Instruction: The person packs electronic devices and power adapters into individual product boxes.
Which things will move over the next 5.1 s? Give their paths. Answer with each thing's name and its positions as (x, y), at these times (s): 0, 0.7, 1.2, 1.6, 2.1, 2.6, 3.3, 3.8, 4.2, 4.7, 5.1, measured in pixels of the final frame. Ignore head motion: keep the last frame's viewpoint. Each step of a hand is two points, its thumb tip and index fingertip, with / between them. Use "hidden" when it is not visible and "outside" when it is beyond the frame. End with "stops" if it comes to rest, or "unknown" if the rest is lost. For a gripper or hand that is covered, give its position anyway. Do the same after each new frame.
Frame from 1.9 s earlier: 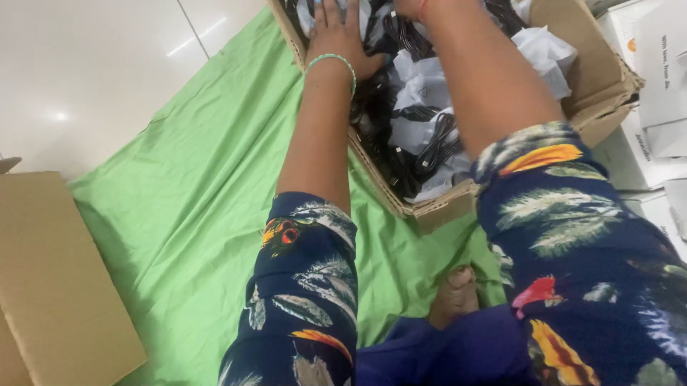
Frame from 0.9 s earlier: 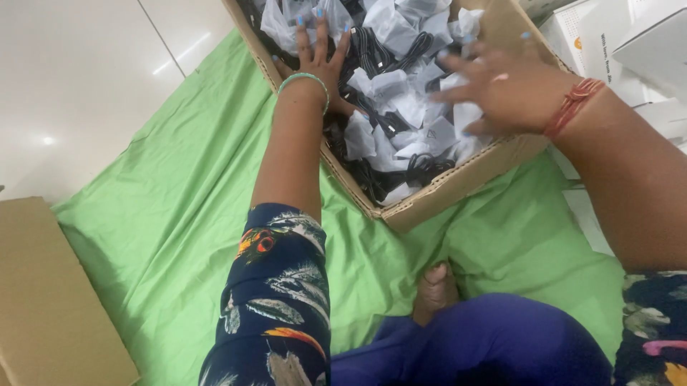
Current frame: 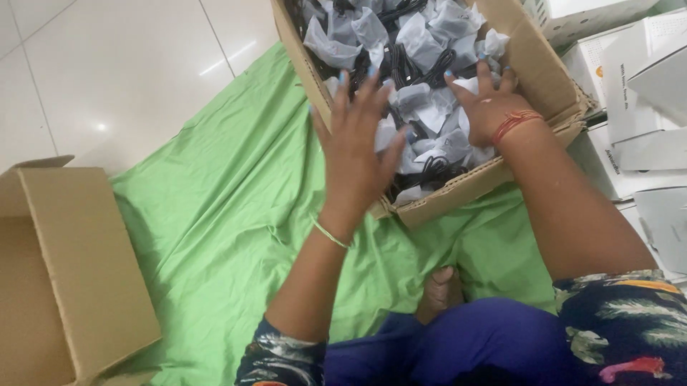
white product box with QR device picture: hidden hidden outside outside outside outside (312, 320) (313, 312) (304, 324) (311, 325) (300, 328)
left hand: (407, 133)/(381, 90) (288, 291)/(268, 269) outside outside outside outside (261, 338)/(235, 309) (299, 323)/(274, 303) (359, 347)/(322, 300) (350, 353)/(326, 300) (354, 342)/(332, 301)
right hand: (481, 135)/(444, 76) (395, 196)/(370, 174) (245, 370)/(198, 360) outside outside outside (349, 295)/(336, 287) (350, 297)/(348, 292) (345, 304)/(358, 289) (349, 299)/(357, 299) (360, 280)/(346, 293)

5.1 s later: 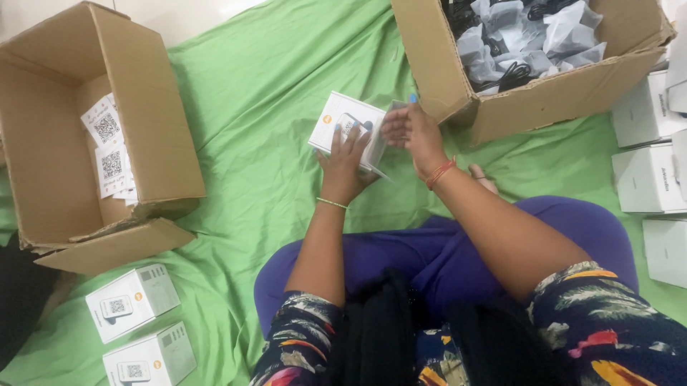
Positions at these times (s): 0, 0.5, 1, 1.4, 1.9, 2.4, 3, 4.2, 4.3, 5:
white product box with QR device picture: (350, 132) (345, 121) (349, 122) (347, 129) (341, 119) (339, 116) (342, 114) (373, 125) (374, 124) (363, 127)
wrapped power adapter with black cable: hidden hidden hidden hidden hidden hidden hidden (453, 53) (481, 31) hidden
left hand: (377, 178)/(368, 135) (352, 147)/(346, 126) (336, 131)/(330, 118) (352, 150)/(335, 116) (344, 139)/(340, 113) (346, 136)/(340, 112) (339, 132)/(338, 110) (345, 163)/(370, 128) (350, 149)/(377, 124) (386, 129)/(371, 91)
right hand: (414, 101)/(391, 120) (383, 156)/(364, 139) (383, 168)/(362, 157) (377, 168)/(365, 150) (348, 136)/(341, 119) (343, 136)/(341, 119) (352, 143)/(352, 129) (455, 57)/(463, 34) (479, 36)/(490, 19) (428, 45)/(429, 23)

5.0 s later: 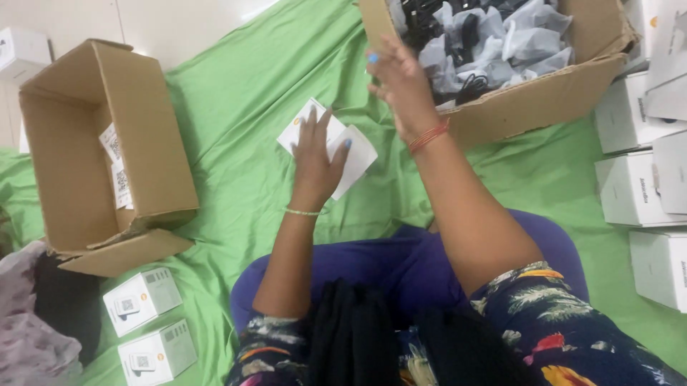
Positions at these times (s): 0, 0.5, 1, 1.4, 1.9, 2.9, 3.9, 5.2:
left hand: (348, 146)/(329, 110) (326, 173)/(291, 155) (322, 168)/(287, 150) (314, 165)/(290, 152) (325, 171)/(297, 147) (328, 178)/(288, 147) (319, 175)/(295, 142) (314, 172)/(316, 168)
right hand: (378, 63)/(385, 39) (341, 162)/(343, 136) (344, 149)/(349, 143) (345, 155)/(349, 140) (342, 163)/(344, 131) (346, 154)/(351, 127) (368, 135)/(360, 139) (334, 176)/(331, 168)

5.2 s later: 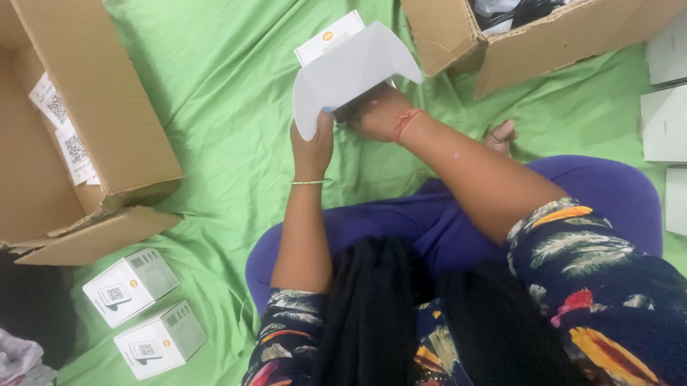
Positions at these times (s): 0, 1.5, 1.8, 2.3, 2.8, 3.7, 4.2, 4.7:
white product box with QR device picture: (343, 71) (338, 71) (333, 72) (339, 78) (338, 80) outside outside outside
left hand: (326, 113)/(326, 108) (300, 98)/(301, 81) (302, 98)/(295, 79) (309, 106)/(289, 83) (320, 99)/(294, 76) (374, 70)/(351, 33) outside outside
right hand: (349, 117)/(344, 108) (369, 47)/(384, 67) (367, 45)/(399, 67) (375, 86)/(364, 2) (366, 101)/(346, 50) outside outside outside

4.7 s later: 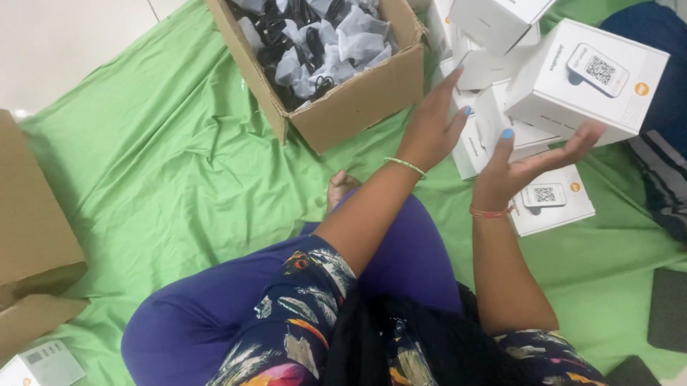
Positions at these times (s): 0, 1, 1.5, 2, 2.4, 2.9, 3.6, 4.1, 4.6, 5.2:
white product box with QR device picture: (41, 368) (41, 368) outside outside (97, 283) (274, 148) (264, 158) (264, 153) stops
left hand: (468, 116)/(463, 71) outside outside outside outside (208, 192)/(206, 186) (226, 183)/(225, 185) (219, 182)/(232, 183) (219, 191)/(233, 179) (267, 192)/(237, 165)
right hand: (506, 132)/(583, 130) outside/(19, 382) outside outside (68, 300)/(78, 272) (252, 159)/(250, 128) (273, 189)/(233, 165) (267, 189)/(231, 166) (268, 177)/(242, 166) (266, 162)/(251, 160)

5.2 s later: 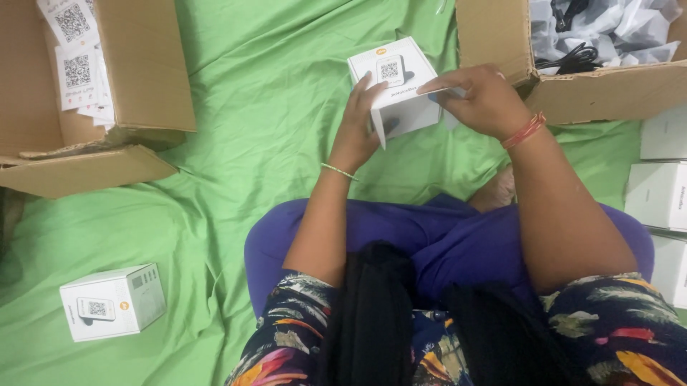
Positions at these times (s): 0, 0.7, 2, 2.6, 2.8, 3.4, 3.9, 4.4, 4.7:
white product box with QR device picture: (395, 88) (391, 95) (408, 103) (406, 106) (403, 103) (397, 100) (398, 95) (402, 98) (403, 91)
left hand: (393, 131)/(385, 86) (380, 109)/(378, 94) (389, 127)/(378, 77) (391, 108)/(384, 77) (393, 110)/(383, 77) (395, 118)/(386, 79) (389, 113)/(380, 76) (396, 116)/(390, 82) (396, 111)/(388, 76)
right hand: (436, 101)/(422, 91) (394, 133)/(386, 117) (400, 133)/(399, 125) (381, 117)/(382, 105) (378, 115)/(381, 98) (380, 123)/(383, 98) (382, 105)/(380, 87) (386, 106)/(386, 93) (411, 131)/(412, 111)

